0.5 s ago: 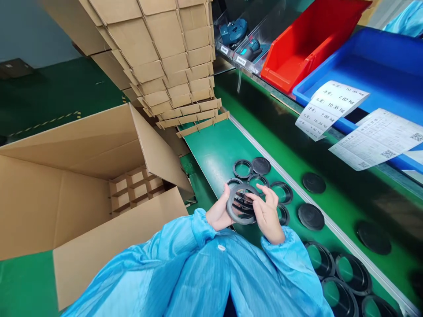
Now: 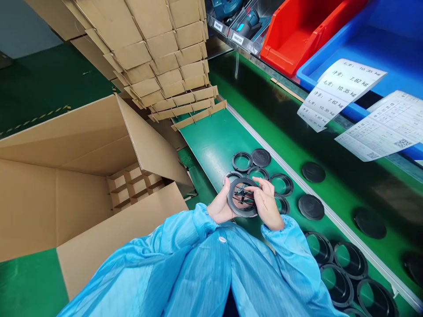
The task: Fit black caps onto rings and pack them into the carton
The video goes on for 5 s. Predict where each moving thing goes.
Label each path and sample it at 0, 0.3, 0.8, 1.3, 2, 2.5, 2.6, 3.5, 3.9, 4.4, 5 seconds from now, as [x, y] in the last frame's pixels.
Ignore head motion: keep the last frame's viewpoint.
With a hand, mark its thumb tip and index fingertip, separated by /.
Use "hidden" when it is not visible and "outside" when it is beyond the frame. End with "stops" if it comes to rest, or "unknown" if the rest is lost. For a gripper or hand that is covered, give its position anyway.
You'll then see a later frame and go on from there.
black round louvered cap: [244, 197] [245, 197] [245, 198] [243, 198] [242, 196] [234, 199] [234, 196] [233, 152] [237, 153] stops
black round louvered cap: [313, 172] [313, 172] [313, 172] [313, 172] [313, 172] [313, 172] [313, 172] [313, 172] [299, 157] [244, 164] [241, 186]
left hand: [227, 178]/[252, 186] [228, 178]/[252, 185] [228, 180]/[251, 185] [225, 179]/[249, 183] [227, 179]/[249, 183] [226, 182]/[240, 189] [229, 179]/[242, 186] [223, 160]/[221, 164] [226, 155]/[224, 161] [234, 152]/[243, 153] [230, 168]/[248, 173]
right hand: [256, 192]/[245, 190] [262, 193]/[247, 189] [266, 192]/[250, 190] [267, 192]/[251, 191] [270, 190]/[260, 184] [231, 211]/[233, 190] [227, 211]/[235, 182] [226, 151]/[230, 143] [301, 150]/[311, 160] [251, 168]/[251, 173] [251, 178]/[242, 180]

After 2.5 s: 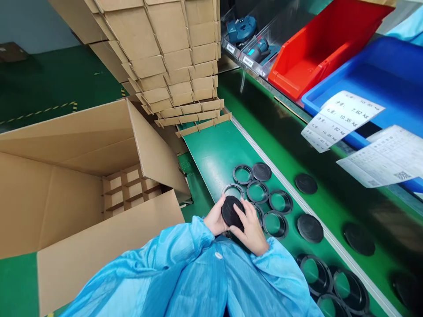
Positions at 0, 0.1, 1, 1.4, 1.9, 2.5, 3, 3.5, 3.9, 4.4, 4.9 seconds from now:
black round louvered cap: [233, 213] [234, 209] [235, 163] [238, 164] stops
black round louvered cap: [262, 172] [262, 172] [262, 172] [262, 172] [262, 172] [262, 172] [262, 172] [262, 172] [262, 172] [262, 172] [269, 160]
black round louvered cap: [306, 183] [306, 183] [306, 183] [301, 179] [244, 182] [241, 201] [243, 201] [240, 195] [256, 189] [255, 181] [259, 183]
left hand: [227, 194]/[240, 203] [230, 192]/[242, 200] [224, 171]/[222, 174] [228, 166]/[225, 172] [237, 164]/[245, 166] [232, 181]/[249, 187] [234, 180]/[251, 190] [240, 179]/[250, 187] [231, 181]/[234, 187] [237, 183]/[235, 186] [248, 176]/[244, 180]
right hand: [229, 226]/[234, 203] [225, 225]/[235, 196] [228, 162]/[232, 154] [302, 167]/[312, 177] [253, 183]/[252, 186] [253, 193]/[243, 194] [266, 198]/[249, 194] [234, 209]/[240, 181] [247, 193]/[261, 178] [248, 179]/[255, 170] [270, 157]/[276, 165]

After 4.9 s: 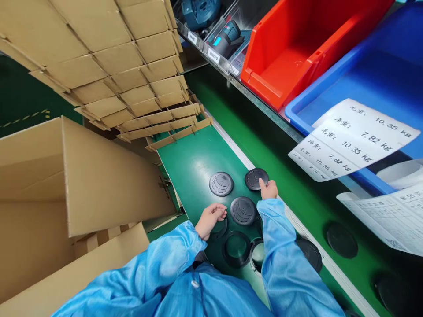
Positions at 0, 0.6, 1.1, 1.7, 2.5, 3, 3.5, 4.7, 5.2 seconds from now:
black round louvered cap: [256, 179] [237, 245] [200, 304] [211, 275] [227, 254] [240, 249] [244, 243] [277, 218] [277, 218]
black round louvered cap: [342, 240] [342, 240] [342, 240] [342, 240] [342, 240] [342, 240] [342, 240] [324, 217] [238, 245]
left hand: [227, 209]/[225, 211] [201, 226]/[226, 216] outside/[193, 278] [169, 263]/[212, 258] [215, 241]/[241, 247] [213, 232]/[245, 236] [242, 232]/[255, 236] [233, 223]/[235, 222] [227, 213]/[247, 219]
right hand: [257, 176]/[264, 185] [254, 254]/[266, 263] outside/[228, 300] [231, 289]/[214, 262] [220, 276]/[234, 237] [258, 266]/[244, 245] [235, 260]/[252, 225] [337, 216]/[334, 218] [246, 252]/[253, 237]

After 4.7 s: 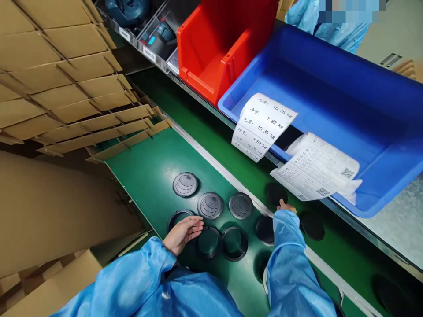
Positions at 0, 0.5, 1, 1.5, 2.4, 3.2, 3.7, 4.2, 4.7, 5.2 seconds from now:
black round louvered cap: [276, 195] [198, 233] [176, 278] [169, 290] [179, 225] [171, 206] [168, 202] stops
black round louvered cap: [312, 225] [312, 225] [312, 225] [312, 225] [312, 225] [301, 214] [287, 199] [190, 238] [187, 254] [183, 256]
left hand: [199, 220]/[201, 219] [186, 210]/[207, 212] [168, 244]/[195, 245] [159, 252]/[185, 259] [154, 236]/[171, 235] [172, 223]/[175, 210] [180, 220]/[180, 210] [166, 229]/[190, 223] [147, 255]/[182, 242] [151, 255]/[177, 257]
right hand: [286, 192]/[285, 194] [207, 243]/[215, 227] [192, 269]/[182, 260] [198, 281]/[181, 260] [169, 237]/[182, 210] [278, 199]/[280, 199] [279, 195]/[278, 202] [199, 250]/[199, 233] [197, 264]/[180, 259] [174, 303]/[174, 270]

